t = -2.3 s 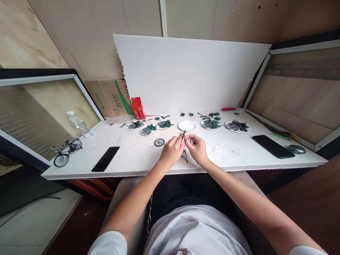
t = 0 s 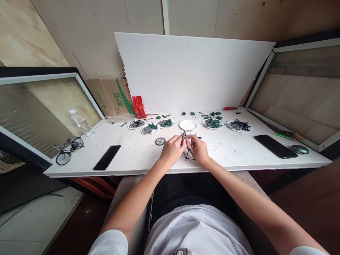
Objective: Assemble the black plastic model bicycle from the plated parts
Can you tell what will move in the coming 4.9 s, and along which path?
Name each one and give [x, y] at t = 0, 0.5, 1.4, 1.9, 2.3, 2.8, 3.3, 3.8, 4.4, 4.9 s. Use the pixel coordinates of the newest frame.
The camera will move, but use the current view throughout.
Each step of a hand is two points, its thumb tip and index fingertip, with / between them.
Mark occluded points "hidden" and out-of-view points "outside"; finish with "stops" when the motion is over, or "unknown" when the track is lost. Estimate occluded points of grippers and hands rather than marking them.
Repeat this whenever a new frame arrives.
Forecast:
black model bicycle frame with front wheel: [186, 145] [186, 145] [183, 140] [184, 135] [183, 136] [184, 136] [185, 135] [186, 140] stops
left hand: [183, 141]/[184, 139] [184, 141]/[184, 136] [183, 137]/[185, 130] [182, 138]/[184, 129] [182, 139]/[182, 129] [183, 140]/[184, 131] [184, 140]/[184, 132] [183, 141]/[184, 133] stops
right hand: [187, 140]/[186, 139] [186, 140]/[186, 140] [187, 136]/[189, 131] [188, 137]/[183, 131] [186, 139]/[185, 138] [188, 138]/[186, 138] stops

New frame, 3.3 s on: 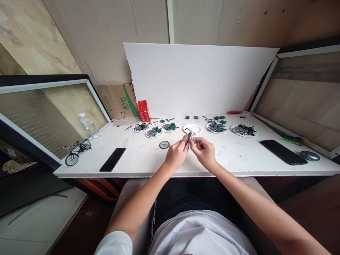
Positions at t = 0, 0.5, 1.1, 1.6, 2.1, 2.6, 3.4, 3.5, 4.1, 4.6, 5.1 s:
black model bicycle frame with front wheel: [190, 139] [190, 144] [191, 143] [190, 142] [190, 142] [191, 144] [188, 141] [187, 140] [183, 138] stops
left hand: [188, 143]/[188, 135] [187, 144]/[188, 136] [188, 149]/[190, 138] [188, 148]/[190, 138] [188, 148]/[190, 138] [188, 147]/[190, 135] [186, 146]/[188, 133] [186, 146]/[186, 134] [181, 140]/[178, 139] [182, 142]/[180, 141] [183, 141]/[182, 142]
right hand: [192, 142]/[191, 142] [191, 143]/[191, 143] [192, 142]/[192, 142] [193, 141]/[192, 142] [192, 141]/[191, 142] [193, 141]/[192, 142] [191, 140]/[189, 140] [191, 141]/[187, 140] [193, 139]/[195, 133] [189, 144]/[192, 147] [189, 143]/[192, 147]

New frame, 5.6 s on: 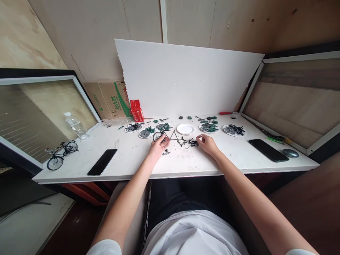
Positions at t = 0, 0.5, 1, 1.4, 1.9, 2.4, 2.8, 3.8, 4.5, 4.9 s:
small black bicycle part: [166, 150] [166, 150] [166, 150] [166, 150] [166, 150] [166, 150] [166, 150] hidden hidden [176, 151]
right hand: [197, 139]/[197, 140] [197, 142]/[196, 142] [196, 143]/[195, 142] [195, 142]/[195, 143] [195, 143]/[195, 143] [196, 142]/[195, 143] [190, 143]/[184, 138] [172, 156]/[165, 153] [174, 152]/[168, 150] [179, 149]/[172, 148]

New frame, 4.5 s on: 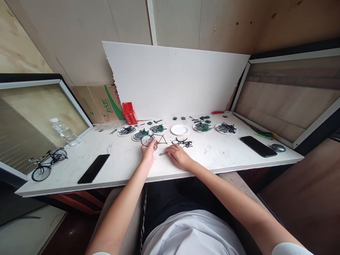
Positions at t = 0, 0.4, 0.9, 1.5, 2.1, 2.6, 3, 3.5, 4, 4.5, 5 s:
black model bicycle frame with front wheel: [155, 140] [155, 140] [155, 140] [161, 139] [163, 140] stops
small black bicycle part: hidden [171, 153] [170, 152] [172, 146] stops
left hand: [157, 139]/[154, 141] [156, 139]/[155, 141] [157, 137]/[156, 139] [162, 138]/[161, 141] [163, 139]/[162, 142] stops
right hand: [168, 154]/[163, 152] [173, 150]/[166, 150] [170, 153]/[170, 154] [172, 146]/[171, 147] [172, 146]/[173, 142] [173, 145]/[174, 143] [173, 143]/[171, 145] [173, 144]/[174, 150] [174, 145]/[171, 145] [174, 144]/[172, 141] [175, 144]/[172, 141]

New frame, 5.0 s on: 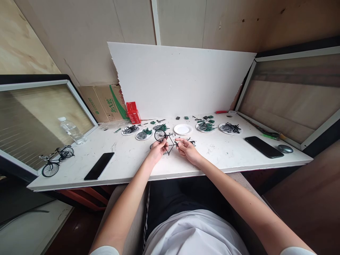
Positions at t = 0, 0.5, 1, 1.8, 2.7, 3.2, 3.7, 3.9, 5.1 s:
right hand: [178, 143]/[175, 140] [177, 143]/[174, 141] [176, 147]/[170, 146] [175, 147]/[170, 147] [175, 147]/[170, 147] [174, 148]/[171, 148] [174, 148]/[170, 147] [174, 149]/[171, 149] [174, 149]/[172, 150]

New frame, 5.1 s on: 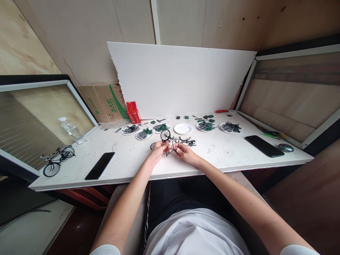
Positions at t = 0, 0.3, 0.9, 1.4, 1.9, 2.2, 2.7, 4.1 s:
left hand: [171, 141]/[168, 145] [171, 141]/[168, 144] [170, 141]/[169, 143] [171, 142]/[170, 143] [169, 141]/[168, 141] [170, 143]/[169, 144] [171, 144]/[170, 144] [174, 147]/[175, 139]

